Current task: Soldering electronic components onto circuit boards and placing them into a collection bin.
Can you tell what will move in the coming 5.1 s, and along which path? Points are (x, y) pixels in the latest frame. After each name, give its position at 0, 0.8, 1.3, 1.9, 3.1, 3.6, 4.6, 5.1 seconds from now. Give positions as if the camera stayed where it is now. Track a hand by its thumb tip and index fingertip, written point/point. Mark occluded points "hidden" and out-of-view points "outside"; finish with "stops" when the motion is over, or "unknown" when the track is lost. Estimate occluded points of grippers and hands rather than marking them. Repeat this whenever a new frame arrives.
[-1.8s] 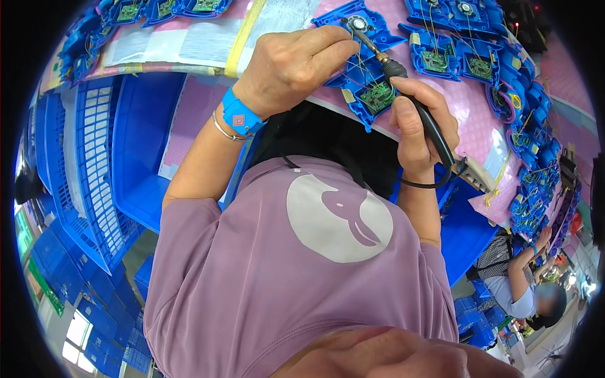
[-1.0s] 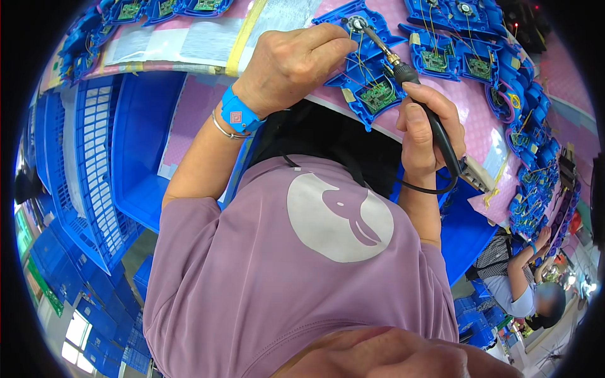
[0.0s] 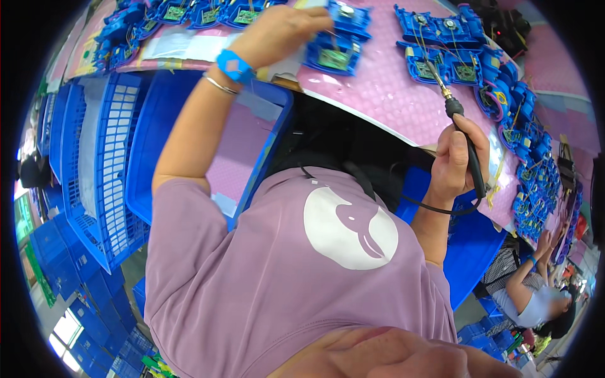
black soldering iron: (458, 119) (469, 105) (433, 84) (418, 97) (395, 97) (396, 92) (392, 87) (389, 86)
thin silver solder wire: hidden hidden hidden (350, 93) (327, 55) (327, 53) stops
blue casing with circuit board: (338, 40) (273, 19) stops
blue casing with circuit board: (422, 46) (422, 46) (394, 62) (369, 75) (361, 74) stops
left hand: (311, 31)/(325, 25) (380, 56)/(404, 55) (367, 70)/(379, 57) (356, 89)/(360, 74) (322, 59)/(328, 40) (322, 57)/(329, 37) (316, 56)/(320, 34) (326, 50)/(327, 24)
right hand: (457, 135)/(460, 114) (457, 108)/(464, 94) (402, 101)/(429, 69) (375, 130)/(409, 87) (392, 106)/(390, 87) (390, 101)/(389, 82) (386, 92)/(382, 74) (382, 95)/(377, 79)

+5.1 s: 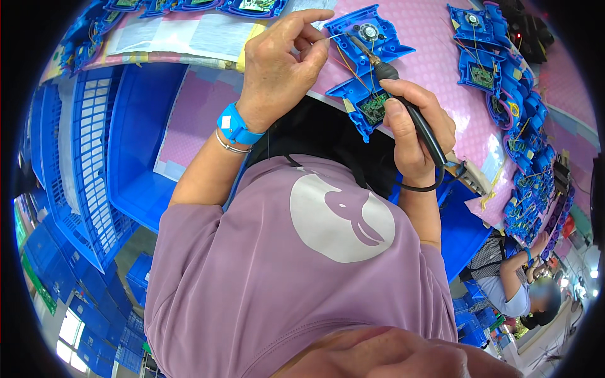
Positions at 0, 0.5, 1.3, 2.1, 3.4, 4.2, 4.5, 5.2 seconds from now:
black soldering iron: (403, 93) (404, 95) (404, 95) (416, 101) (421, 103) (435, 111) (462, 121) (511, 133)
thin silver solder wire: (329, 38) (325, 69) (334, 61) (341, 74) (356, 65) (334, 86) (352, 84) hidden
blue casing with circuit board: (368, 71) (368, 71) (368, 71) (368, 71) (368, 71) (368, 71) (381, 70) outside
left hand: (328, 39)/(334, 8) (322, 65)/(329, 54) (331, 58)/(337, 49) (331, 63)/(348, 56) (349, 64)/(357, 52) (326, 88)/(329, 68) (343, 81)/(367, 72) outside
right hand: (393, 101)/(389, 81) (392, 100)/(390, 81) (395, 101)/(392, 80) (409, 115)/(407, 91) (415, 119)/(415, 94) (431, 125)/(432, 100) (453, 136)/(459, 119) (501, 137)/(509, 125)

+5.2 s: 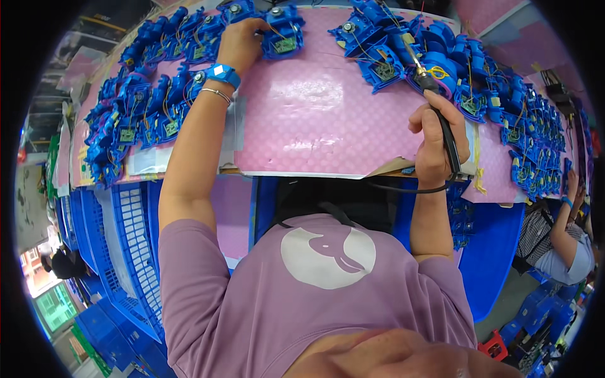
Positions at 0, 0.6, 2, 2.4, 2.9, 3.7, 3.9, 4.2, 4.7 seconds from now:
black soldering iron: (434, 99) (407, 24) (348, 88) (342, 137) (360, 131) (329, 123) (333, 136) (320, 154) (314, 154)
thin silver solder wire: hidden hidden (292, 138) hidden hidden (286, 161) (256, 140) stops
blue casing with circuit board: (369, 52) (370, 51) (297, 134) (291, 141) (301, 133) (285, 143) stops
blue casing with circuit board: hidden hidden (335, 86) (346, 94) stops
left hand: (260, 37)/(268, 28) (350, 65)/(368, 57) (276, 149)/(275, 138) (271, 165)/(261, 146) (263, 149)/(250, 126) (274, 163)/(284, 151) (255, 151)/(254, 149) stops
right hand: (427, 112)/(427, 93) (396, 25)/outside (347, 104)/(329, 88) (337, 152)/(327, 137) (339, 148)/(340, 132) (306, 147)/(309, 132) (328, 151)/(323, 136) (318, 163)/(313, 147) (311, 163)/(307, 147)

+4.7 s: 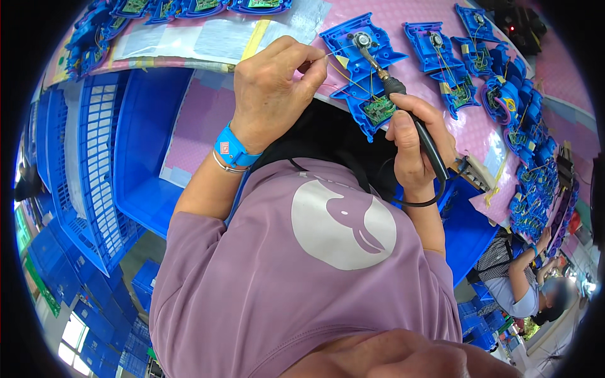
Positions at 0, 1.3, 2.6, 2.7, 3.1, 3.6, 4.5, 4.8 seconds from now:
black soldering iron: (405, 106) (393, 99) (403, 100) (404, 101) (404, 100) (398, 96) (405, 101) (413, 107)
thin silver solder wire: (328, 55) (321, 51) (336, 92) (342, 93) (344, 93) (335, 69) (334, 65) (344, 74)
left hand: (321, 61)/(318, 61) (311, 57)/(310, 55) (321, 81)/(333, 69) (327, 78)/(337, 66) (340, 75)/(345, 64) (331, 63)/(334, 56) (327, 63)/(332, 56) (330, 68)/(337, 60)
right hand: (399, 113)/(397, 94) (383, 108)/(381, 96) (394, 106)/(392, 85) (395, 105)/(393, 84) (393, 105)/(391, 86) (389, 102)/(386, 83) (392, 113)/(394, 98) (405, 116)/(404, 97)

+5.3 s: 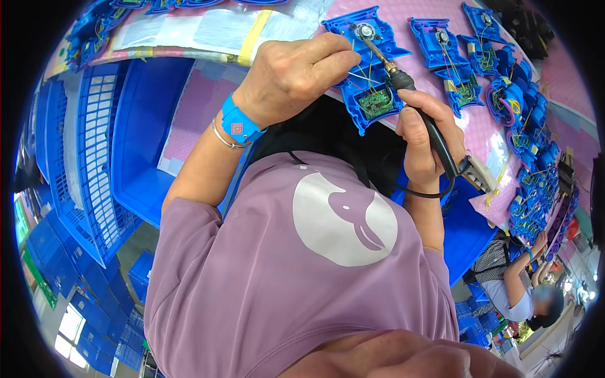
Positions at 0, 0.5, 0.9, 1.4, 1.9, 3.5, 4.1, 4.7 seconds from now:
black soldering iron: (414, 101) (412, 98) (413, 99) (418, 102) (410, 100) (445, 138) (453, 174) (454, 169)
thin silver solder wire: (355, 76) (358, 67) (358, 66) (359, 66) (358, 67) (353, 126) (370, 151) (371, 143)
blue casing with circuit board: (369, 68) (369, 68) (369, 68) (369, 68) (369, 68) (371, 70) outside (364, 24)
left hand: (341, 68)/(350, 60) (345, 64)/(353, 53) (345, 63)/(352, 53) (345, 64)/(352, 52) (344, 64)/(352, 52) (324, 94)/(346, 84) outside (346, 10)/(352, 5)
right hand: (407, 109)/(406, 90) (404, 105)/(404, 87) (405, 108)/(404, 89) (410, 114)/(409, 93) (404, 110)/(403, 91) (422, 154)/(425, 145) (430, 187)/(441, 182) (438, 184)/(441, 174)

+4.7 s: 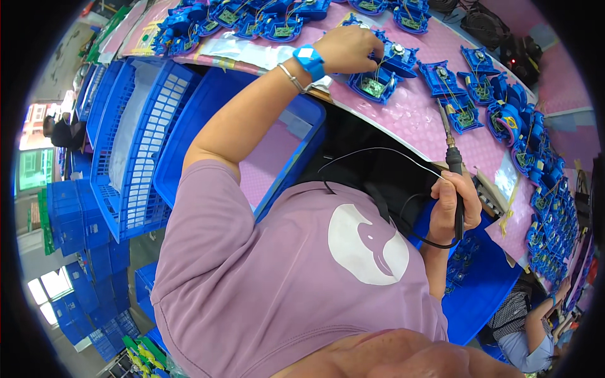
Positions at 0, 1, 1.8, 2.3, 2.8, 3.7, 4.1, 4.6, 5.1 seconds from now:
black soldering iron: (455, 166) (445, 138) (438, 137) (454, 154) (448, 156) (435, 126) (424, 125) (441, 136) (439, 138)
thin silver solder wire: (386, 148) (357, 143) (357, 135) (373, 142) (369, 147) (350, 141) (348, 133) (363, 136) (361, 137)
blue casing with circuit board: (352, 30) (272, 157) (285, 148) stops
blue casing with circuit board: (385, 71) (281, 147) (297, 133) stops
blue casing with circuit board: (285, 19) (285, 19) (285, 19) (342, 55) (321, 54) (278, 170) (265, 163) stops
blue casing with circuit board: (251, 21) hidden hidden (300, 24) (291, 30) (262, 180) (251, 179) stops
blue casing with circuit board: hidden hidden hidden (242, 22) (242, 22) (242, 22) (242, 22) outside (277, 17)
left hand: (372, 60)/(377, 57) (277, 151)/(274, 150) (273, 22)/(281, 14) (322, 50)/(337, 45) (307, 46)/(308, 45) (273, 175)/(272, 173) (236, 48)/(232, 41) (261, 9)/outside (274, 12)/outside
right hand: (443, 182)/(444, 173) (444, 159)/(441, 148) (431, 154)/(431, 145) (447, 170)/(445, 162) (442, 171)/(440, 163) (436, 148)/(433, 140) (419, 143)/(418, 135) (434, 152)/(433, 145) (434, 153)/(429, 147)

